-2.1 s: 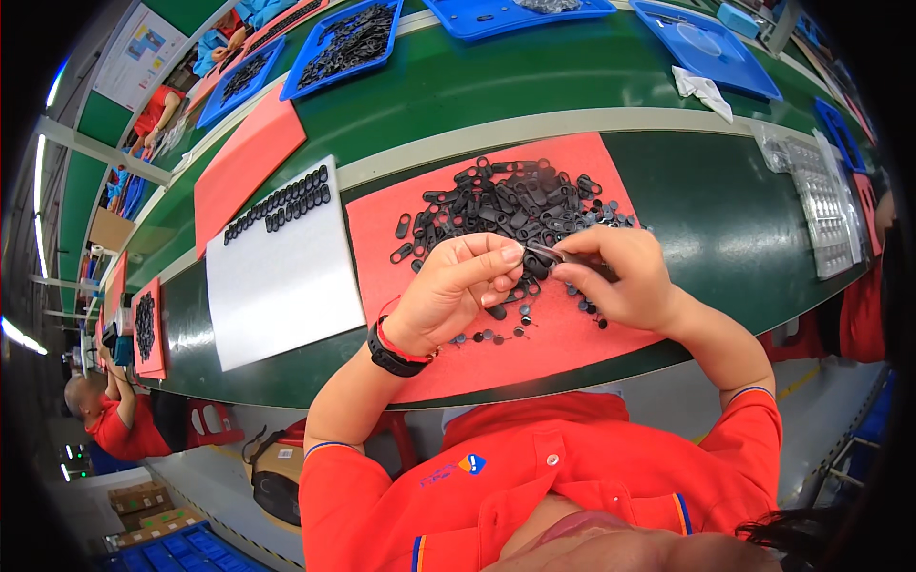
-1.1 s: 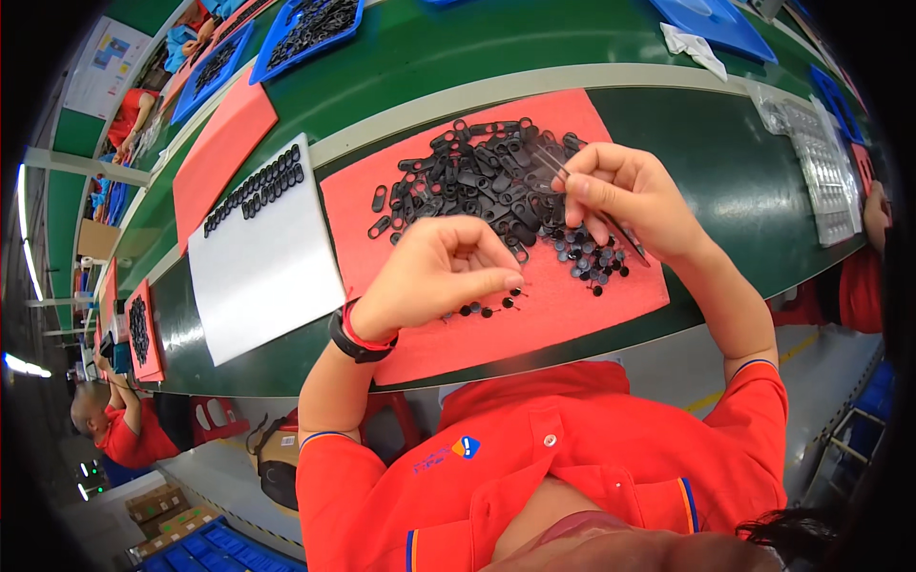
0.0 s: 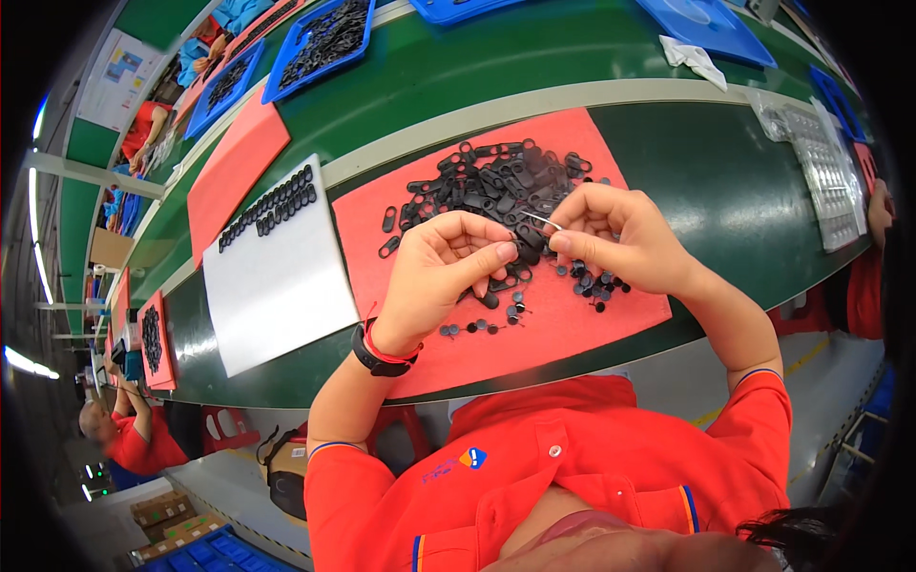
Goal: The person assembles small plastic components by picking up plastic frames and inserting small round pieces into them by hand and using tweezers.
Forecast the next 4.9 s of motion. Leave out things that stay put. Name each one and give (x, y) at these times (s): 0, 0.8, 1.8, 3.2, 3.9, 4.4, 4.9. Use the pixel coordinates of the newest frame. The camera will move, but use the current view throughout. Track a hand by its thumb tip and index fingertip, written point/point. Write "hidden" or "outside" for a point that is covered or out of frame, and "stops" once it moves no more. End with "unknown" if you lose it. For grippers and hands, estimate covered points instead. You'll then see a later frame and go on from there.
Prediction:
metal tweezers: (570, 233) (560, 243) (554, 259) (580, 214) (574, 224) (558, 243) (559, 241)
left hand: (504, 249)/(501, 239) (488, 245)/(498, 230) (493, 260)/(500, 259) (526, 310)/(525, 302) (512, 247)/(513, 242) (482, 222)/(493, 219) (484, 223)/(491, 224)
right hand: (560, 239)/(557, 232) (554, 253)/(551, 245) (546, 262)/(545, 272) (565, 201)/(557, 209) (560, 222)/(557, 227) (548, 250)/(549, 247) (548, 249)/(549, 246)

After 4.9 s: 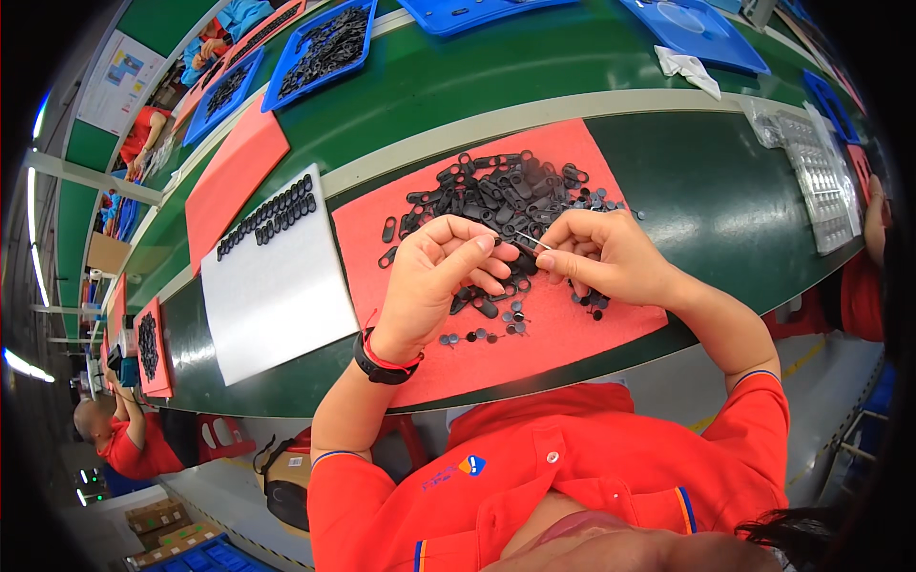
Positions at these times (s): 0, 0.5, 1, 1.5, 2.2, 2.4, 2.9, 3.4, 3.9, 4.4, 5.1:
metal tweezers: (558, 252) (569, 259) (589, 288) (589, 294) (566, 260) (582, 229) (636, 133) (657, 158) stops
small dark round insert: (497, 239) (506, 243) (511, 250) (513, 253) (504, 248) (491, 236) (465, 244) (515, 263) (541, 253) (543, 244) (533, 244)
left hand: (485, 234)/(492, 235) (491, 241)/(496, 240) (495, 246)/(500, 242) (500, 247)/(504, 244) (487, 244)/(496, 239) (471, 235)/(486, 226) (455, 250)/(458, 233) (504, 268)/(499, 233) (489, 262)/(490, 238) (486, 283)/(472, 273) (477, 256)/(460, 243)
right hand: (547, 259)/(548, 256) (548, 267)/(548, 252) (553, 264)/(549, 271) (552, 279)/(544, 287) (551, 269)/(547, 254) (567, 232)/(567, 215) (630, 133)/(637, 128) (550, 268)/(543, 246) (557, 253)/(555, 244) (567, 246)/(554, 236) (565, 247)/(545, 240)

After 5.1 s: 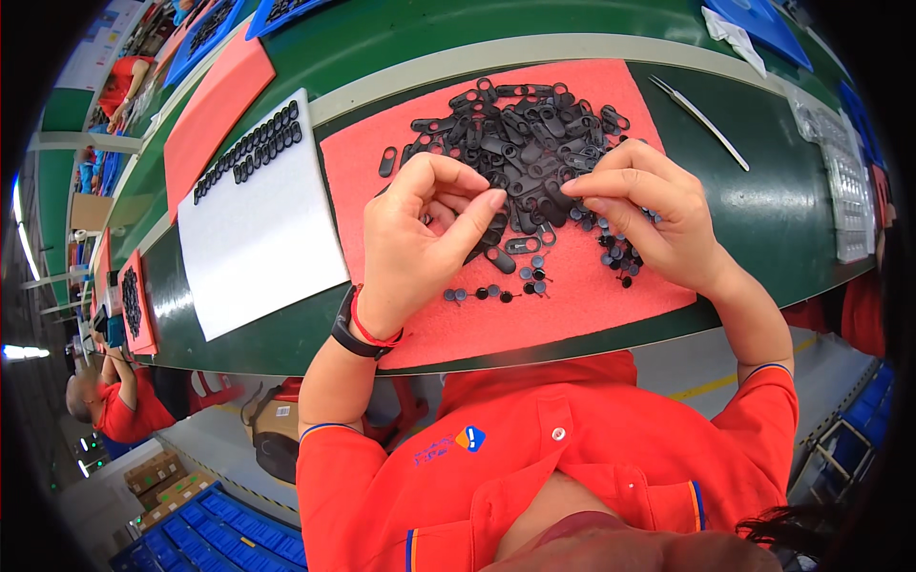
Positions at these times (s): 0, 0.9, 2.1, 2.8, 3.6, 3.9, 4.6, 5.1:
black oval plastic frame: (490, 196) (528, 209) (534, 213) (538, 221) (538, 222) (539, 222) (541, 228) (552, 230)
small dark round insert: (563, 192) (558, 219) (545, 214) hidden hidden hidden hidden hidden
left hand: (493, 199)/(473, 182) (513, 219)/(531, 189) (514, 207)/(529, 193) (526, 223)/(527, 206) (529, 228)/(527, 215) (528, 230)/(527, 217) (528, 236)/(527, 223) (536, 237)/(538, 228)
right hand: (599, 201)/(578, 190) (580, 223)/(572, 214) (568, 224)/(570, 218) (566, 226)/(576, 218) (562, 224)/(574, 222) (561, 223)/(573, 221) (560, 233)/(574, 218) (557, 236)/(565, 236)

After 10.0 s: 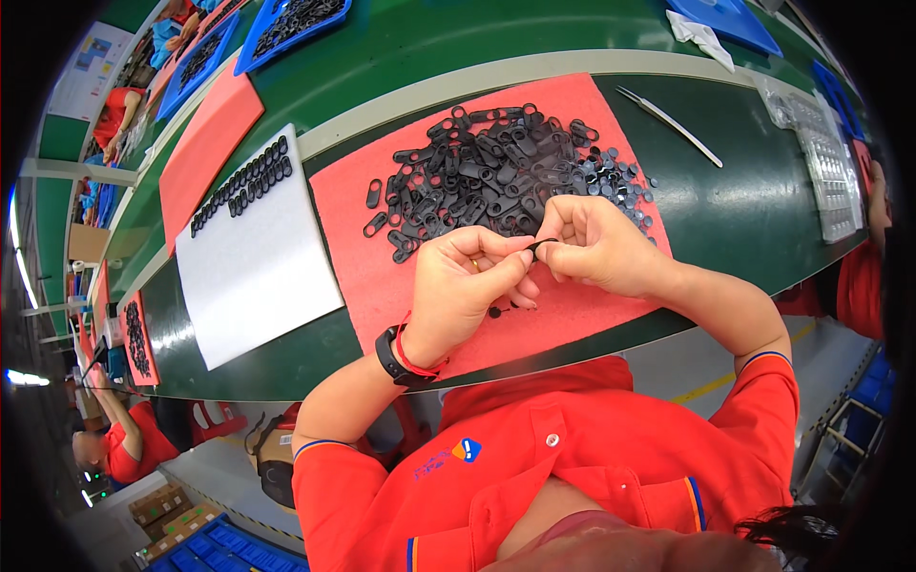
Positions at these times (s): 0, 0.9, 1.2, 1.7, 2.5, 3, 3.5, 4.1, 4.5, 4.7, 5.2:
black oval plastic frame: (538, 243) (536, 240) (539, 242) (535, 240) (540, 248) (523, 238) (518, 237) (526, 235) (530, 238) (532, 241) (429, 204)
left hand: (523, 253)/(529, 244) (525, 248)/(528, 238) (527, 251)/(530, 244) (525, 250)/(528, 243) (530, 254)/(531, 245) (508, 233)/(517, 226) (499, 230)/(516, 220) (505, 233)/(518, 222) (518, 244)/(519, 232) (519, 247)/(520, 239) (418, 198)/(427, 184)
right hand: (540, 255)/(547, 252) (537, 248)/(546, 243) (540, 250)/(549, 244) (538, 242)/(547, 238) (541, 258)/(546, 250) (536, 227)/(538, 237) (536, 228)/(540, 240) (537, 238)/(537, 231) (539, 245)/(542, 242) (539, 246)/(548, 245) (547, 237)/(546, 231)

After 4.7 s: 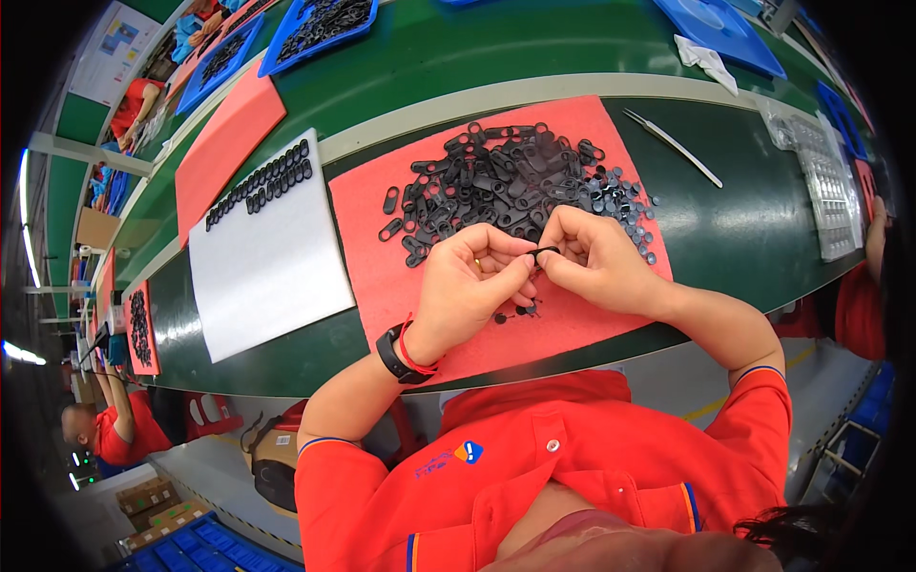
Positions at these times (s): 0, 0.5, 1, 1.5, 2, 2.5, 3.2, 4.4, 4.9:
black oval plastic frame: (540, 252) (449, 210) (233, 218) (241, 209) stops
left hand: (527, 257)/(528, 250) (435, 206)/(443, 194) (231, 208)/(230, 203) (245, 201)/(243, 199) (245, 183)/(242, 182) (386, 182)/(379, 178) (417, 212)/(412, 203) (462, 249)/(457, 237) (472, 280)/(459, 250)
right hand: (546, 258)/(554, 257) (554, 249)/(553, 243) (543, 264)/(545, 259) (540, 276)/(542, 268) (539, 287)/(541, 280) (540, 293)/(544, 285) (541, 296)/(544, 286) (541, 296)/(548, 286) (541, 303)/(549, 290)

